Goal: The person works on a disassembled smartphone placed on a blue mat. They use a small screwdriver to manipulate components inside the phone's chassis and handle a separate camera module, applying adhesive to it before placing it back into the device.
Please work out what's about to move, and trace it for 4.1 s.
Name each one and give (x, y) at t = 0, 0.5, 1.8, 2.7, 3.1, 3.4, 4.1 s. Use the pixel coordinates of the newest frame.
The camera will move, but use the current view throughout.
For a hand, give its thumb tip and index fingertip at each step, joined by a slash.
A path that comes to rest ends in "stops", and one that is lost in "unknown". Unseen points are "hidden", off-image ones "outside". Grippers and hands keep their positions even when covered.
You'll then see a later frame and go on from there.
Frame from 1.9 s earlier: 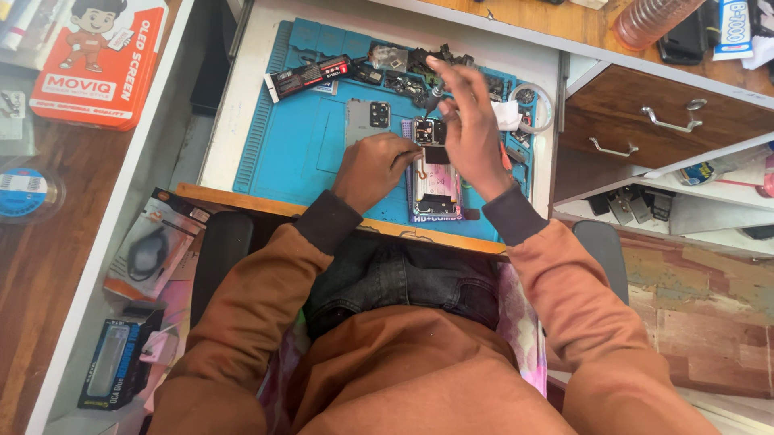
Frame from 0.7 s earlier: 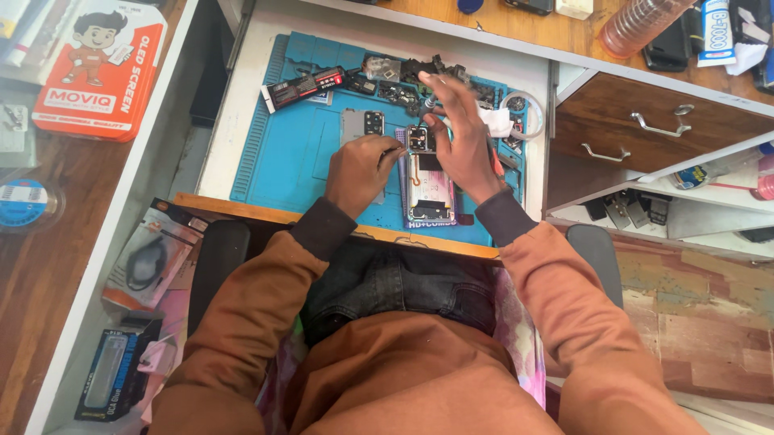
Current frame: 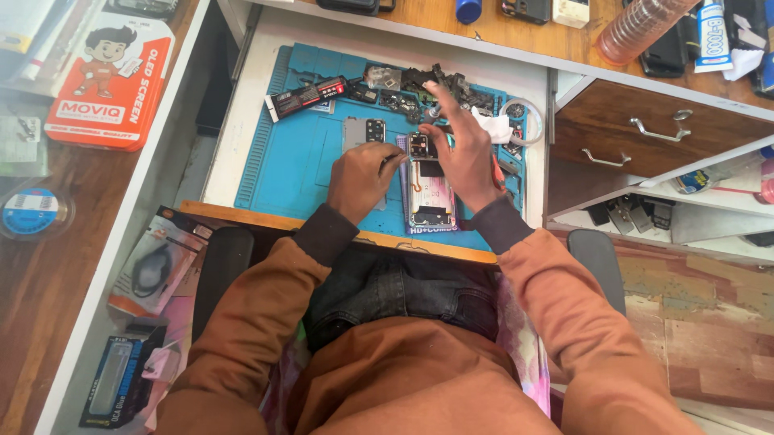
small silver screwdriver: (434, 114) (440, 124) (454, 109) (440, 110) (418, 112) stops
right hand: (426, 127)/(432, 86) (426, 137)/(468, 85) (436, 115)/(484, 73) (427, 120)/(460, 72) (431, 125)/(412, 87) (421, 119)/(417, 85) (422, 121)/(414, 81)

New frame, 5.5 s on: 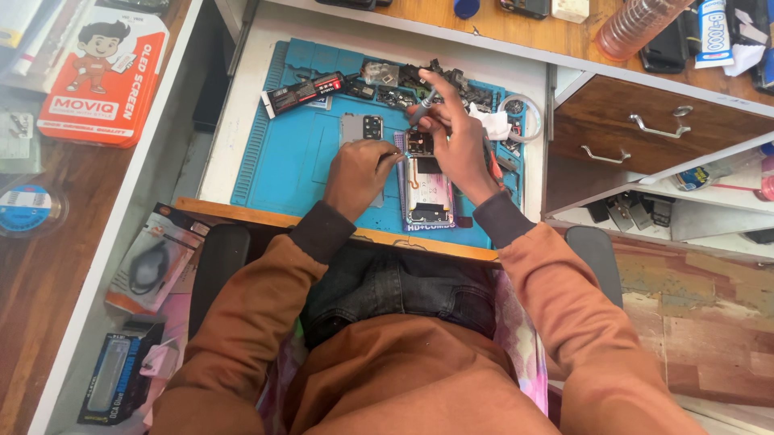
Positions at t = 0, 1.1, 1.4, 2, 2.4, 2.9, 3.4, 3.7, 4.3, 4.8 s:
small silver screwdriver: (422, 110) (432, 119) (437, 117) (441, 112) (440, 113) (429, 111) (412, 115) (417, 113) (420, 111) (410, 114)
right hand: (423, 121)/(426, 71) (421, 132)/(452, 81) (426, 128)/(459, 80) (431, 121)/(462, 76) (431, 121)/(460, 74) (430, 125)/(435, 78) (422, 126)/(407, 87) (416, 129)/(410, 86) (415, 127)/(411, 79) (424, 125)/(402, 83)

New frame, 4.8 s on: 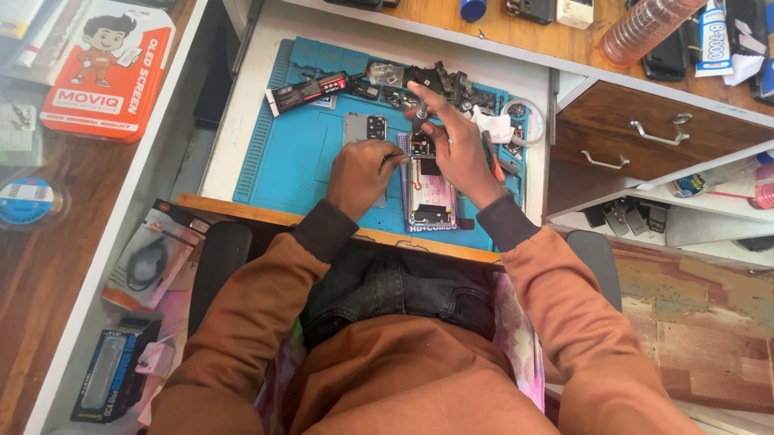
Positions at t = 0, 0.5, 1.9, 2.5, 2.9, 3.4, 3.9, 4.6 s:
small silver screwdriver: (418, 115) (441, 108) (439, 123) (438, 123) (445, 119) (488, 115) (490, 114) (464, 110)
left hand: (406, 159)/(398, 156) (408, 159)/(401, 158) (405, 155)/(400, 152) (407, 153)/(401, 150) (407, 153)/(401, 150) (414, 167)/(410, 162) (414, 180)/(417, 178) (416, 182)/(414, 181)
right hand: (432, 126)/(412, 84) (434, 119)/(456, 69) (429, 134)/(458, 86) (429, 133)/(459, 87) (436, 129)/(467, 85) (477, 116)/(512, 85) (476, 119)/(514, 83) (464, 117)/(463, 80)

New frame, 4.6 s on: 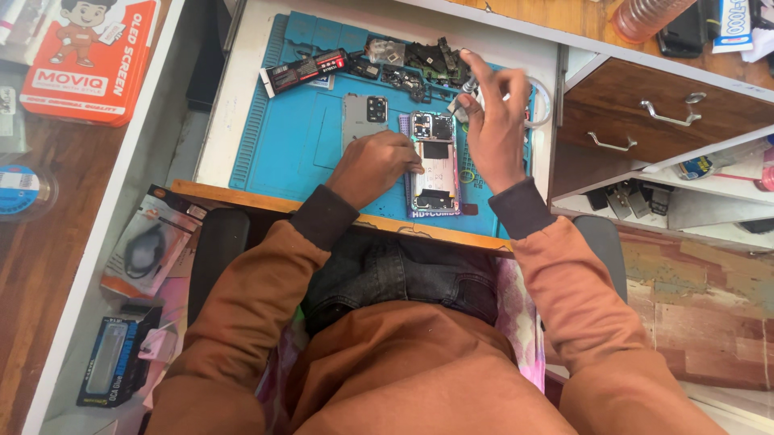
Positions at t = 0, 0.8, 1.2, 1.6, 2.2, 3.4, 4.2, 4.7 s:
small silver screwdriver: (467, 89) (466, 88) (465, 87) (466, 88) (463, 91) (470, 89) (483, 88) (443, 106)
left hand: (415, 166)/(413, 164) (414, 167)/(412, 165) (418, 169)/(413, 164) (417, 169)/(412, 164) (416, 168)/(412, 164) (416, 163)/(414, 157) (415, 156)/(413, 152) (416, 144)/(403, 137)
right hand: (467, 97)/(467, 56) (466, 95)/(466, 56) (469, 99)/(462, 53) (459, 98)/(467, 51) (467, 96)/(463, 47) (461, 100)/(474, 47) (466, 96)/(509, 43) (431, 119)/(466, 60)

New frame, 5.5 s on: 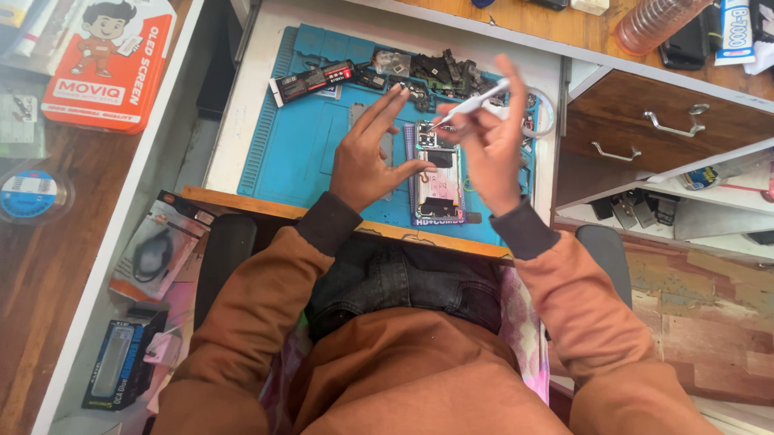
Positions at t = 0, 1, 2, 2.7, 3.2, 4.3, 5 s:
small silver screwdriver: (473, 104) (512, 116) (490, 119) (484, 119) (483, 118) (459, 110) (464, 108)
left hand: (428, 167)/(405, 106) (449, 126)/(459, 127) (444, 123)/(451, 116) (447, 127)/(452, 114) (448, 127)/(452, 115) (439, 124)/(447, 111) (420, 153)/(425, 147)
right hand: (459, 115)/(506, 64) (496, 123)/(539, 88) (473, 126)/(517, 94) (469, 131)/(515, 93) (469, 130)/(513, 90) (457, 120)/(463, 74) (455, 124)/(455, 75)

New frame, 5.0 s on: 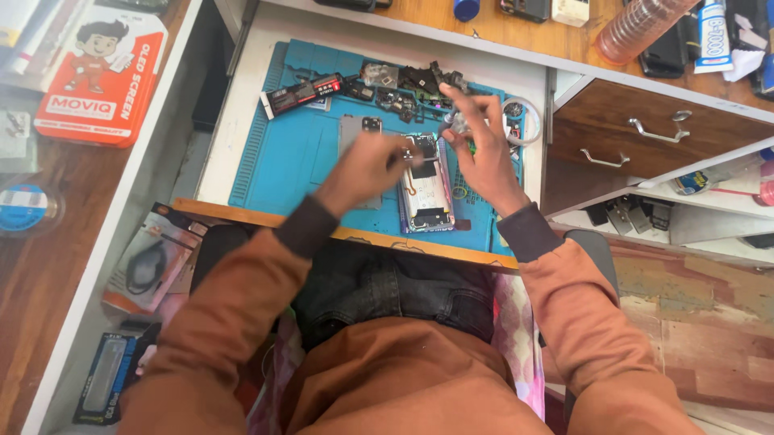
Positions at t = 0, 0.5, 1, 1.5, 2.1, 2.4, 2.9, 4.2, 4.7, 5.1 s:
small silver screwdriver: (455, 118) (446, 120) (457, 119) (374, 140) (378, 132) (408, 135) (408, 141) (493, 199) (488, 194) (488, 193)
left hand: (414, 163)/(419, 156) (435, 242)/(444, 210) (434, 237)/(445, 210) (320, 132)/(319, 129) (322, 143)/(317, 140) (370, 181)/(357, 148) (375, 173)/(370, 163) (419, 228)/(427, 219) stops
right hand: (446, 134)/(445, 87) (450, 132)/(450, 84) (447, 129)/(478, 91) (365, 157)/(378, 102) (372, 142)/(392, 94) (404, 143)/(428, 101) (403, 150)/(429, 106) (485, 201)/(512, 171) (478, 196)/(507, 162) (478, 195)/(508, 162)

